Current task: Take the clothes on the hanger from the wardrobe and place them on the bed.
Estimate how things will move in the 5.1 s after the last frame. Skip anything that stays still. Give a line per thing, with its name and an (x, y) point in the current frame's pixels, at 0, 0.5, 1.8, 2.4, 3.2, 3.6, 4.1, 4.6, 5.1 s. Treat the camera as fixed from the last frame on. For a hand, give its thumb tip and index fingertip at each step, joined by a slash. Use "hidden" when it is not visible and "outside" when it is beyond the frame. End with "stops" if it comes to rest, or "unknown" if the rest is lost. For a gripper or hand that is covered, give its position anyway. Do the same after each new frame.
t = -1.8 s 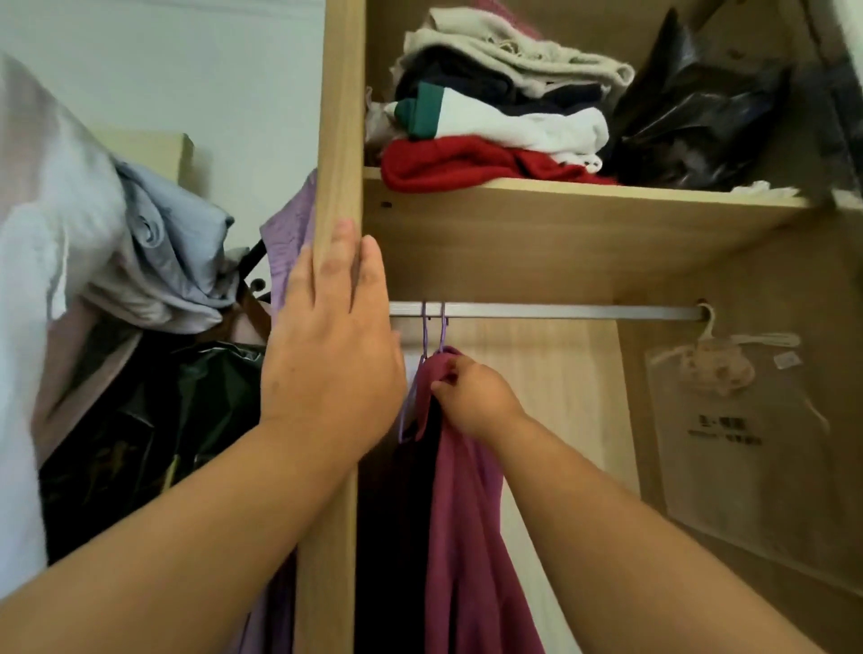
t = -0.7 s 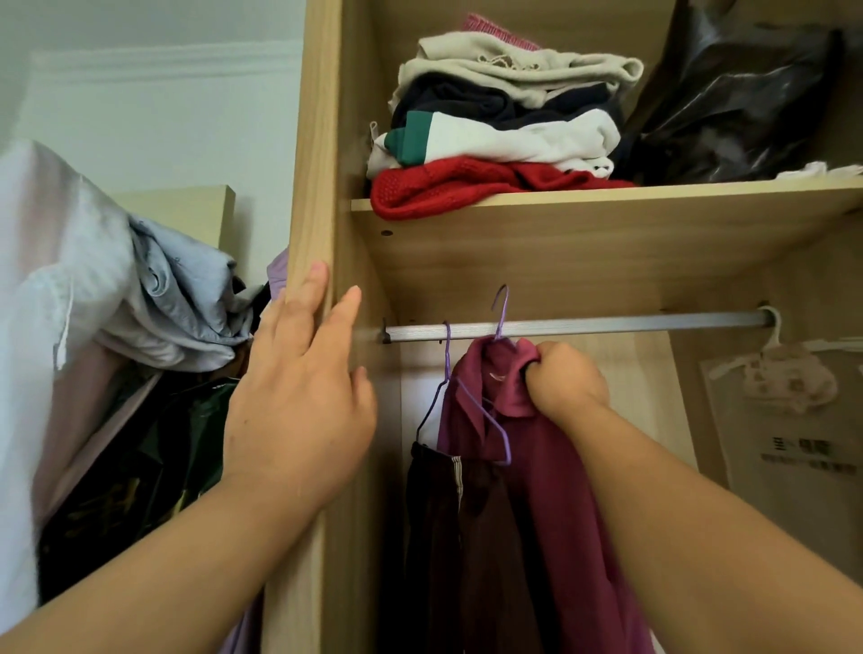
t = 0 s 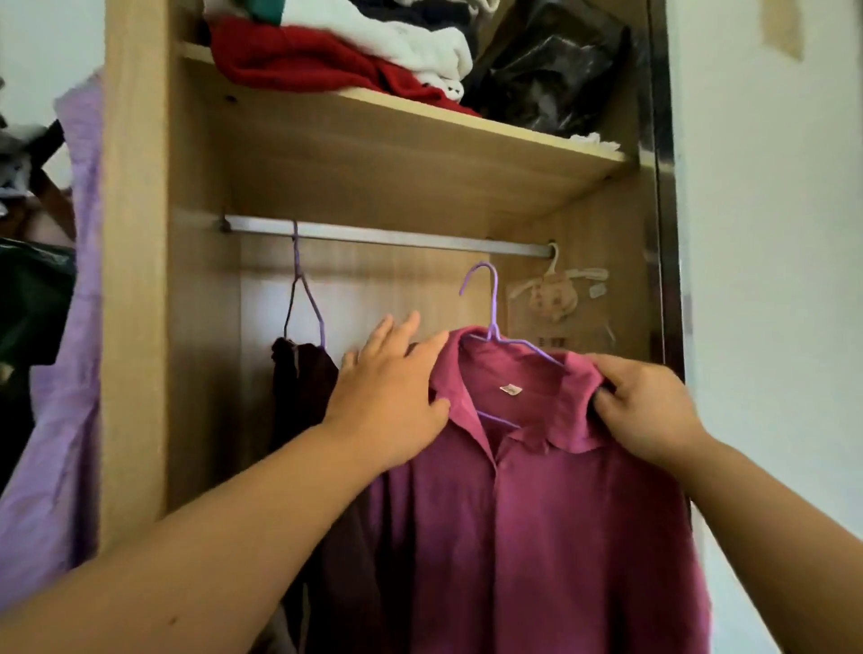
magenta collared shirt on purple hanger: (533, 519) outside hidden hidden hidden hidden hidden hidden hidden
dark brown white-striped shorts on hanger: (303, 405) (303, 405) (303, 405) (303, 405) (303, 405) (303, 405) (303, 405) (303, 405) (280, 467)
left hand: (449, 393)/(444, 318) (567, 531)/(558, 529) unknown
right hand: (583, 378)/(555, 358) outside/(790, 615) unknown

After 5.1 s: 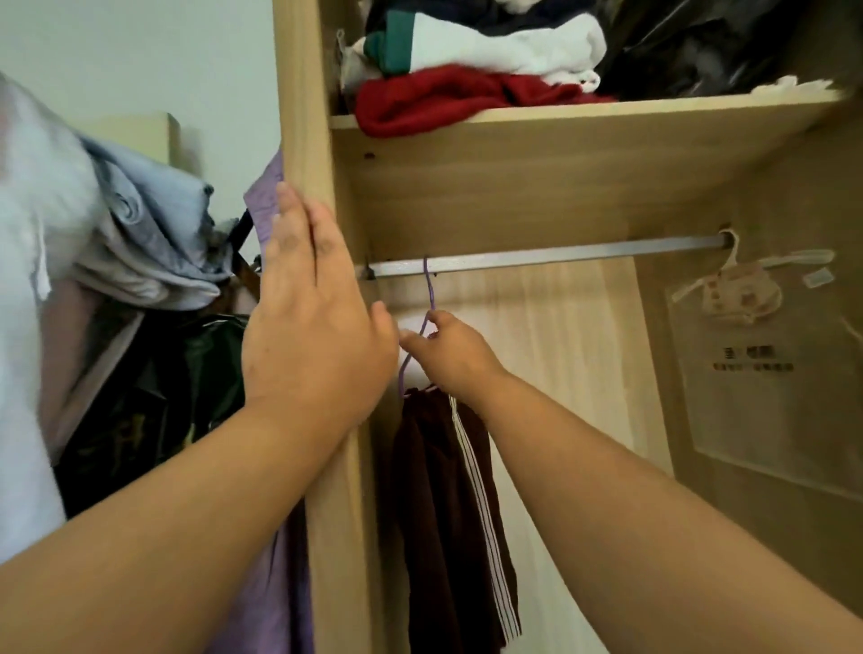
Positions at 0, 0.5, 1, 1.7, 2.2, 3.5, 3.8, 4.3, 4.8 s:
dark brown white-striped shorts on hanger: (452, 519) (480, 507) (491, 482) outside hidden hidden hidden hidden hidden
left hand: (370, 301)/(301, 203) (377, 299)/(311, 193) (364, 323)/(315, 222) outside/(832, 475) unknown
right hand: (395, 336)/(425, 314) (464, 349)/(458, 336) (535, 322)/(518, 289) unknown

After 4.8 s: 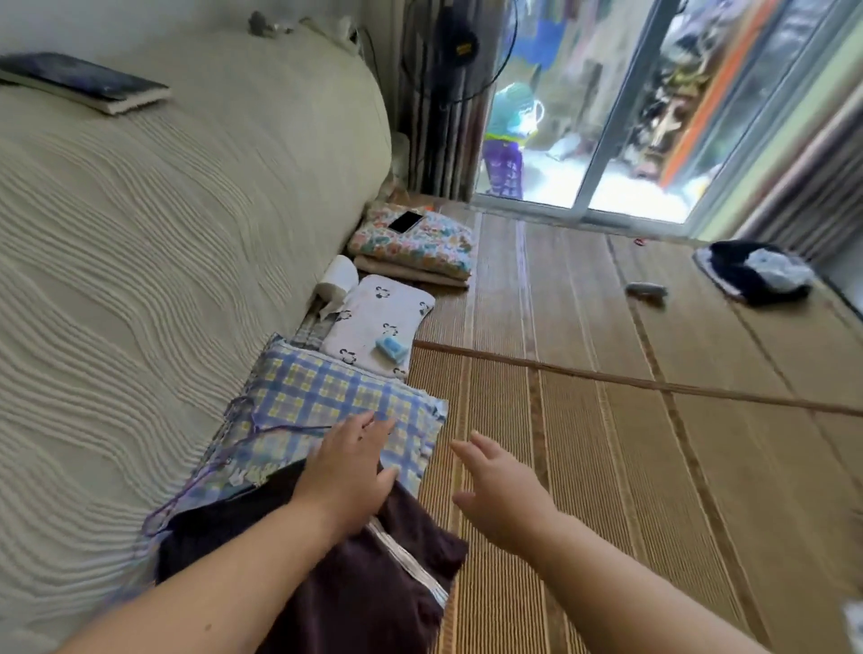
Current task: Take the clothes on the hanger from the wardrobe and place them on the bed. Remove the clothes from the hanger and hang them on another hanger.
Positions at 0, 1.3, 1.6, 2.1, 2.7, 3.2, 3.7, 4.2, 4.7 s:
left hand: (398, 458)/(395, 409) outside outside outside outside outside outside outside outside
right hand: (454, 486)/(451, 427) outside outside outside outside outside outside outside outside

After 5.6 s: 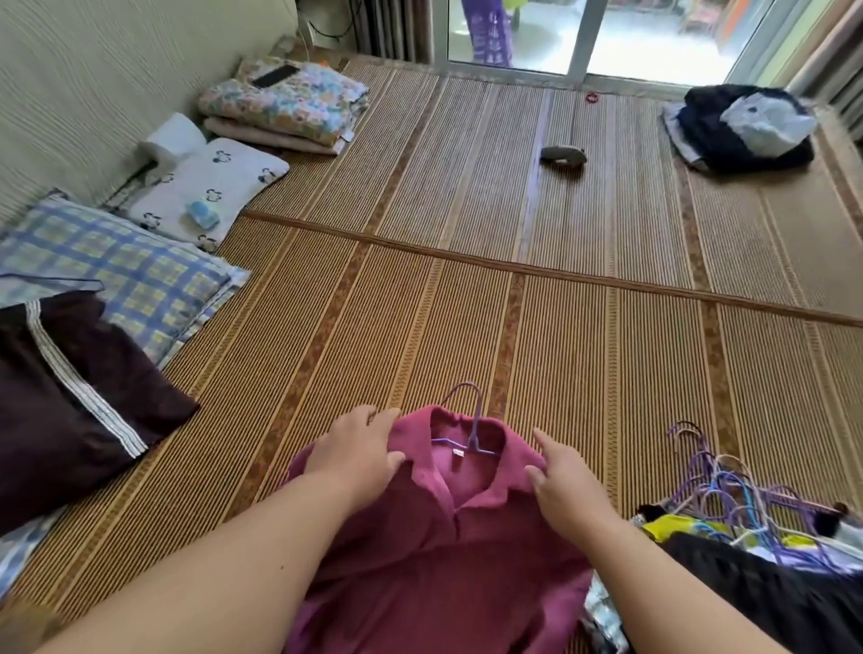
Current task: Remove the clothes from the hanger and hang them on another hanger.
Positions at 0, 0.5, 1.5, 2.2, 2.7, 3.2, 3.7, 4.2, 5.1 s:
magenta collared shirt on purple hanger: (445, 560) (319, 476) stops
black shorts on pale hanger: (769, 593) (769, 593) (769, 593) outside outside outside outside outside hidden
left hand: (403, 445)/(395, 403) (501, 590)/(503, 497) outside/(823, 600) (796, 614)/(767, 539) outside unknown
right hand: (527, 464)/(532, 424) (584, 597)/(599, 512) outside outside outside unknown

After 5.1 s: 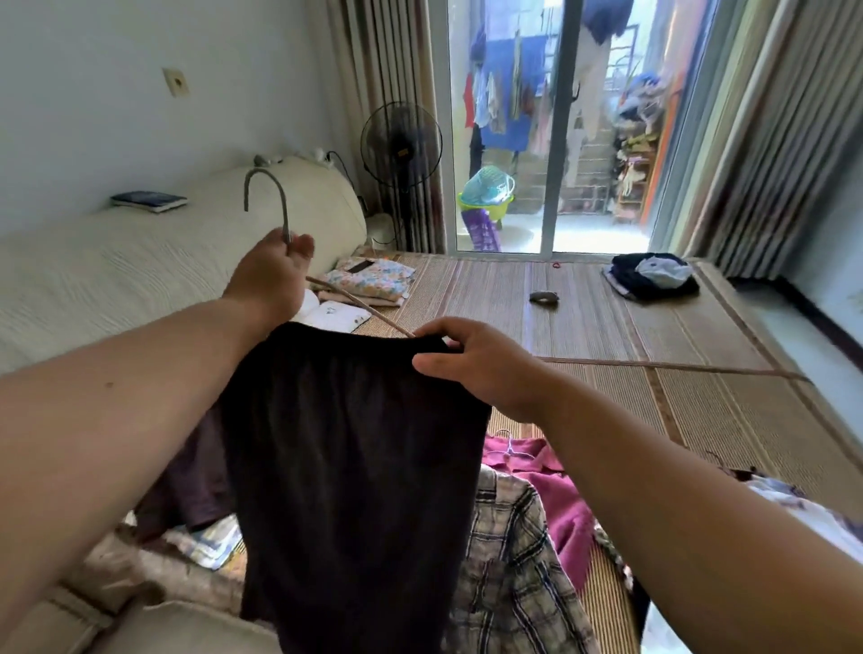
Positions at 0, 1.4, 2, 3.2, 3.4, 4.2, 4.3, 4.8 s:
black shorts on pale hanger: (351, 479) (382, 448) (382, 501) (328, 436) (287, 444) (224, 451) (250, 438) (319, 424)
plaid shirt on hanger: (512, 566) (543, 502) (559, 491) hidden hidden (513, 589) stops
left hand: (311, 232)/(311, 253) (319, 249)/(325, 269) (303, 298)/(303, 315) (271, 365)/(269, 366) (210, 402)/(194, 379) (203, 377)/(214, 381) (232, 370)/(241, 376) (292, 370)/(298, 374)
right hand: (409, 360)/(406, 345) (485, 386)/(478, 384) (523, 380)/(516, 377) (323, 370)/(319, 376) (290, 382)/(286, 388) (302, 373)/(297, 380) (323, 372)/(320, 380) (364, 378)/(363, 383)

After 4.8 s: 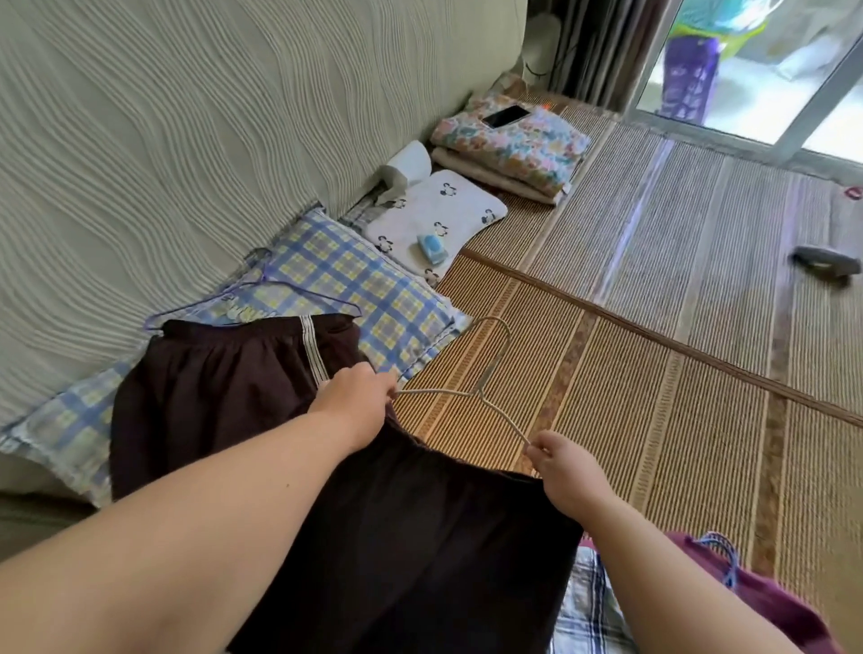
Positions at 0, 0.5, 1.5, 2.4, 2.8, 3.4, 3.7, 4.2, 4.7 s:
black shorts on pale hanger: (425, 553) (420, 609) (386, 415) stops
left hand: (385, 386)/(394, 388) (410, 483)/(424, 441) unknown
right hand: (527, 442)/(521, 449) (520, 519)/(510, 455) unknown

